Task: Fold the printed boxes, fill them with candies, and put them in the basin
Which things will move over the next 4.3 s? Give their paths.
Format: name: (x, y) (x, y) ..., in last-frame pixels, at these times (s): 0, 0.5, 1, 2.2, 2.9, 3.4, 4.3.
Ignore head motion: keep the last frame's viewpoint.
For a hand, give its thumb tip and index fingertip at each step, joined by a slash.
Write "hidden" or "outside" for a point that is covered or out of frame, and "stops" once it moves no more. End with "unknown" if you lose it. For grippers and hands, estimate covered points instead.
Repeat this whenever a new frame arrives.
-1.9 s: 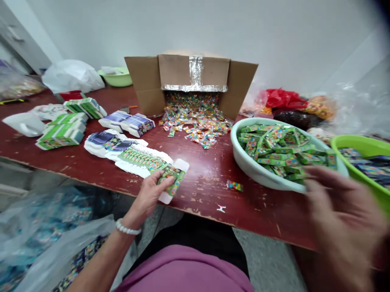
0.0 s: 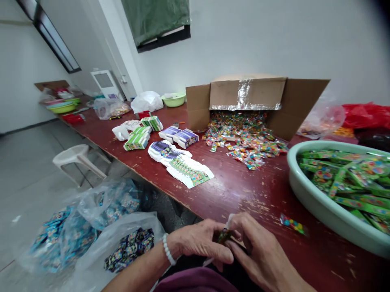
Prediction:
green printed candy box: (224, 238) (220, 235) (216, 232) (221, 234) (219, 229) (217, 230) (197, 231)

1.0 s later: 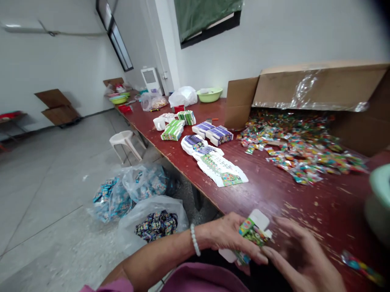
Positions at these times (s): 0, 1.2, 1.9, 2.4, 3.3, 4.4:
green printed candy box: (251, 238) (258, 241) (255, 236) (251, 235) (228, 230) (254, 233)
clear packet of colorful candies: hidden hidden hidden hidden (296, 191) (263, 219)
left hand: (274, 273)/(267, 257) (265, 227)/(257, 213) (259, 208)/(269, 217) (263, 224)/(261, 221) (237, 233)/(236, 225) (268, 244)/(268, 228)
right hand: (265, 242)/(266, 230) (272, 227)/(268, 226) (268, 221)/(267, 224) (282, 191)/(282, 183) (305, 188)/(299, 191) (271, 217)/(270, 221)

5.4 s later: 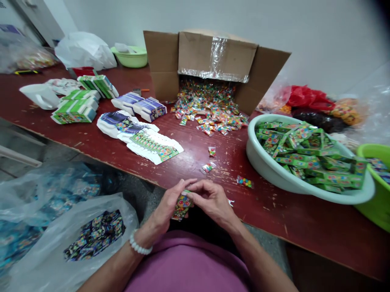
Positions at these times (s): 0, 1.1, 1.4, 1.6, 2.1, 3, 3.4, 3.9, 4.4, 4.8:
green printed candy box: (182, 206) (306, 109) hidden hidden hidden hidden hidden hidden hidden hidden
green printed candy box: (168, 151) (168, 151) (168, 151) (170, 149) (177, 161) (195, 201) (193, 200) (193, 204) (193, 207) (190, 205)
left hand: (187, 181)/(196, 183) (189, 161)/(181, 152) (185, 156)/(178, 147) (174, 154)/(166, 148) (179, 161)/(173, 159) (198, 213)/(212, 205) (197, 203)/(204, 215) (195, 199)/(209, 207) (200, 201)/(212, 202) (202, 202)/(204, 209)
right hand: (187, 194)/(186, 194) (289, 115)/(322, 103) (263, 137)/(274, 123) (225, 171)/(224, 161) (199, 172)/(203, 160) (198, 198)/(199, 183) (198, 197)/(196, 186) (196, 198)/(199, 190) (202, 198)/(206, 199) (200, 201)/(204, 205)

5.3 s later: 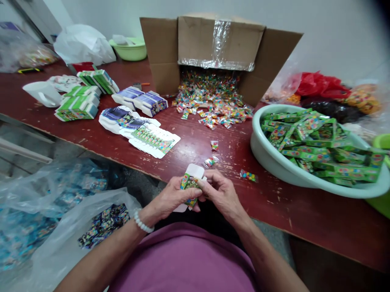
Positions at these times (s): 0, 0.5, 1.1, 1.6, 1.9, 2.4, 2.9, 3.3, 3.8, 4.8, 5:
green printed candy box: (191, 189) (193, 184) (193, 198) (188, 198) (191, 199) (192, 202) (191, 201) (192, 204) (164, 218) (184, 203) (186, 208)
left hand: (203, 192)/(202, 194) (196, 184)/(184, 164) (195, 187)/(194, 183) (187, 175)/(203, 186) (190, 178)/(205, 188) (195, 184)/(205, 186) (194, 181)/(201, 200) (193, 183)/(202, 185) (168, 218)/(168, 208) (184, 182)/(196, 190) (190, 186)/(196, 188)
right hand: (199, 182)/(201, 182) (202, 179)/(205, 168) (199, 181)/(200, 175) (200, 185)/(196, 188) (197, 184)/(195, 184) (200, 187)/(197, 190) (196, 186)/(195, 189) (198, 186)/(195, 190) (211, 164)/(206, 160) (200, 184)/(197, 181) (193, 191)/(192, 181)

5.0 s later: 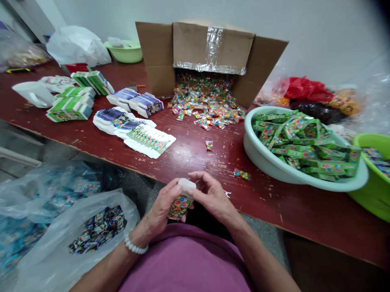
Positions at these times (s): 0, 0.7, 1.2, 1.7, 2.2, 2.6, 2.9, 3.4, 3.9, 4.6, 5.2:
green printed candy box: (181, 204) (181, 203) (183, 194) (351, 123) hidden hidden hidden hidden hidden hidden hidden
green printed candy box: (161, 145) (161, 145) (161, 145) (161, 145) (163, 143) (183, 184) (182, 199) (188, 192) (189, 196) (183, 195) (191, 184)
left hand: (184, 183)/(191, 186) (180, 176)/(195, 177) (187, 174)/(189, 169) (163, 148)/(151, 139) (160, 148)/(155, 145) (183, 192)/(193, 187) (177, 205)/(204, 203) (189, 212)/(211, 197) (194, 208)/(202, 212) (196, 197)/(196, 201) (193, 187)/(186, 167)
right hand: (187, 188)/(187, 178) (187, 186)/(189, 190) (175, 215)/(183, 174) (328, 129)/outside (280, 167)/(304, 147) (192, 168)/(191, 164) (188, 183)/(185, 166) (194, 193)/(195, 178) (194, 196)/(193, 191) (194, 190)/(194, 181) (198, 178)/(199, 168)

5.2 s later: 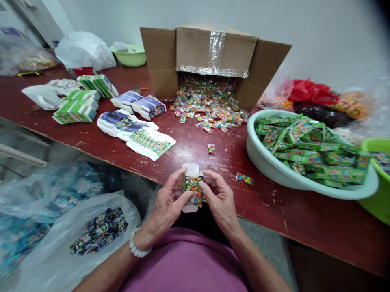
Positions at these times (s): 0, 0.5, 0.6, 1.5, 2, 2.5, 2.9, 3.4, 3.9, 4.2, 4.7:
green printed candy box: (193, 189) (190, 202) (190, 203) (189, 202) (177, 217) (164, 205) (180, 216) (179, 212) (181, 211) (178, 212) (182, 210)
clear packet of colorful candies: (211, 148) (211, 148) (211, 148) (211, 148) (210, 149) (198, 179) (190, 196) hidden hidden hidden hidden
left hand: (194, 192)/(188, 171) (194, 192)/(193, 184) (194, 191)/(189, 177) (190, 184)/(199, 180) (180, 207)/(180, 205) (168, 214)/(170, 208) (190, 213)/(193, 201) (190, 201)/(193, 194) (188, 193)/(192, 195) (180, 182)/(194, 190) (186, 184)/(196, 185)
right hand: (200, 183)/(201, 172) (197, 186)/(198, 180) (198, 185)/(197, 185) (196, 190)/(194, 193) (208, 152)/(207, 149) (202, 172)/(200, 168) (193, 190)/(193, 187) (188, 194)/(184, 196) (187, 194)/(188, 188) (188, 196)/(182, 200) (188, 196)/(187, 197)

